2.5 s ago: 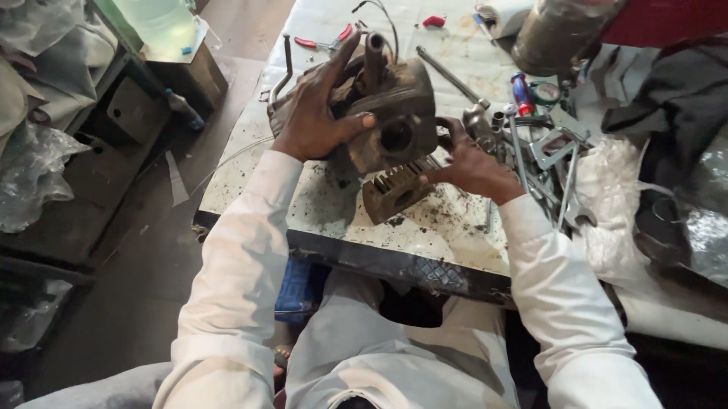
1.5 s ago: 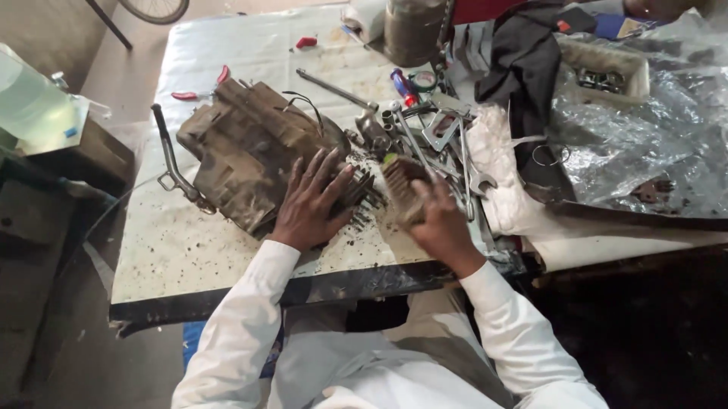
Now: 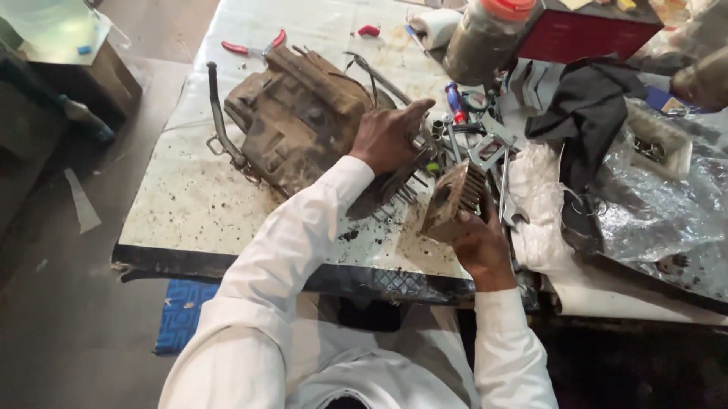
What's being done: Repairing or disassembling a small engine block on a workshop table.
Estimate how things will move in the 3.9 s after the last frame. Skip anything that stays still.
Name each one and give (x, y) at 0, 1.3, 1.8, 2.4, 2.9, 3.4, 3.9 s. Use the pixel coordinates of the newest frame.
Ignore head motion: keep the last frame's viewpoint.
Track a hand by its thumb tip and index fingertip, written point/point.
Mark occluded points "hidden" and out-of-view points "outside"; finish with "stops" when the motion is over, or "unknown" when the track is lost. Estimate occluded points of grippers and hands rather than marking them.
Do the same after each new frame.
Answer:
dirty engine block: (305, 123) (293, 113) (293, 110) (284, 111) (281, 107) (285, 118) (311, 123)
finned cylinder head: (453, 202) (433, 179) (434, 170) (418, 170) (402, 159) (408, 175) (384, 217)
left hand: (427, 145)/(432, 98) (414, 121)/(430, 77) (414, 120)/(428, 79) (406, 114)/(420, 73) (415, 118)/(420, 75) (409, 130)/(412, 87) (379, 173)/(399, 153)
right hand: (463, 219)/(469, 179) (430, 188)/(456, 151) (434, 187)/(455, 144) (421, 195)/(447, 143) (392, 171)/(431, 132) (433, 153)/(425, 139) (484, 195)/(486, 169)

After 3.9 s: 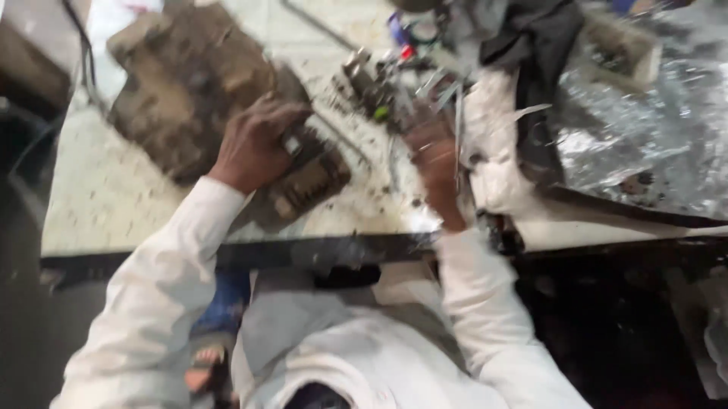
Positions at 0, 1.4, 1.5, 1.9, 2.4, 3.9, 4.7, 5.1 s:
dirty engine block: (193, 91) (195, 92) (188, 96) (188, 103) (165, 66) (81, 85) (136, 67) (147, 58)
finned cylinder head: (309, 184) (300, 184) (293, 185) (295, 186) (255, 123) (211, 58) (216, 115) (237, 122)
metal staple gun: (438, 93) (438, 93) (438, 93) (438, 93) (435, 67) (271, 131) hidden hidden
left hand: (295, 135)/(310, 109) (305, 213)/(238, 166) (307, 212)/(234, 162) (306, 206)/(237, 161) (261, 132)/(195, 88) (152, 35)/(156, 39) (212, 120)/(163, 71) (236, 133)/(183, 84)
right hand: (409, 142)/(412, 110) (382, 176)/(378, 177) (360, 175)/(357, 176) (330, 142)/(329, 152) (385, 73)/(374, 69) (289, 163)/(299, 158) (287, 142)/(290, 129) (284, 138)/(285, 131)

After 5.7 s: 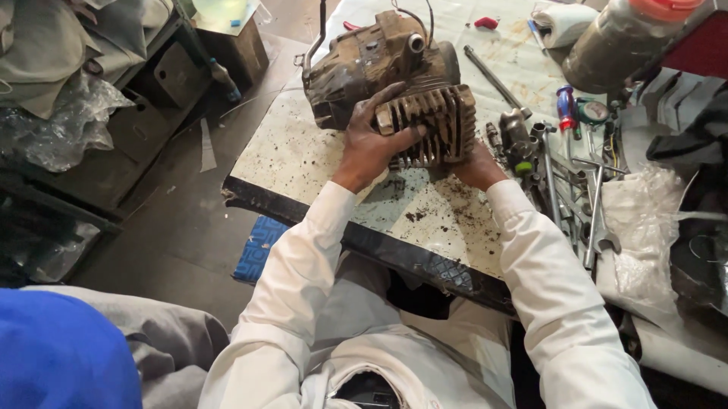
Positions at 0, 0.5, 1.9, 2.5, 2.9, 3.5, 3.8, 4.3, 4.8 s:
finned cylinder head: (427, 125) (421, 127) (411, 139) (418, 135) (416, 119) (416, 132) stops
left hand: (424, 134)/(400, 88) (411, 159)/(372, 93) (400, 174)/(362, 132) (382, 178)/(356, 147) (360, 169)/(350, 149) (365, 163)/(366, 160) (364, 176)/(369, 179) (381, 187)/(383, 183) (380, 180)/(380, 185)
right hand: (443, 159)/(442, 151) (497, 155)/(487, 155) (399, 136)/(403, 129) (403, 138)/(407, 134) (395, 132)/(401, 123) (531, 217)/(536, 213) (525, 231)/(531, 223) (555, 242)/(557, 237) (553, 232)/(574, 224)

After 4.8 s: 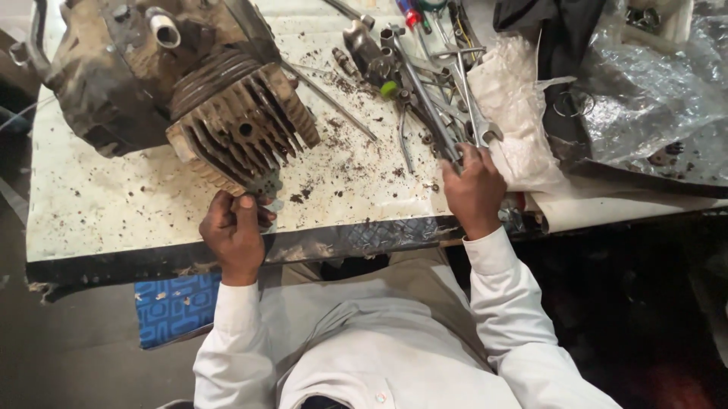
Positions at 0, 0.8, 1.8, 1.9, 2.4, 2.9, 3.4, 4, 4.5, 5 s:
left hand: (247, 195)/(251, 198) (257, 196)/(248, 177) (252, 190)/(257, 182) (243, 193)/(248, 177) (252, 197)/(260, 178) (258, 196)/(269, 187) (284, 195)/(297, 212) (233, 197)/(259, 186) (205, 203)/(243, 189) (161, 230)/(224, 176)
right hand: (445, 161)/(459, 145) (422, 165)/(427, 159) (261, 185)/(257, 178) (255, 185)/(249, 179) (264, 176)/(266, 176) (267, 179)/(259, 165) (293, 212)/(287, 196) (289, 161)/(287, 153) (297, 167)/(287, 156) (289, 193)/(287, 170)

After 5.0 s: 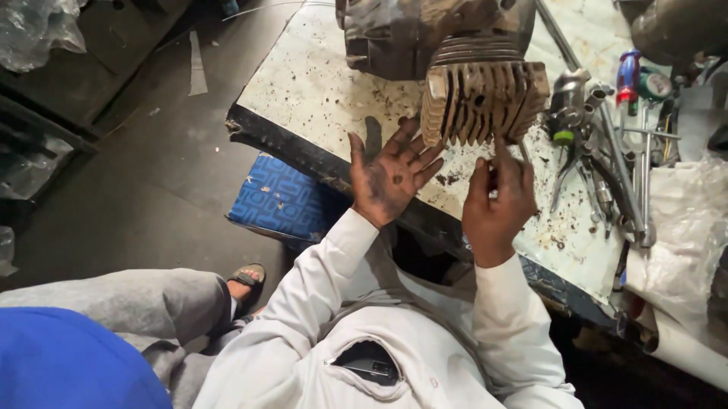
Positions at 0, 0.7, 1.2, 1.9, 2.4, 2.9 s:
small metal nut: (397, 178) (426, 192) (439, 178) hidden hidden hidden
left hand: (348, 134)/(415, 122) (351, 134)/(417, 124) (429, 176)/(437, 166) (389, 129)/(384, 125) (361, 104)/(365, 105) (485, 88)/(477, 77)
right hand: (469, 165)/(485, 145) (427, 195)/(427, 186) (453, 180)/(450, 174) (486, 182)/(490, 177) (476, 182)/(482, 177) (476, 183)/(480, 178)

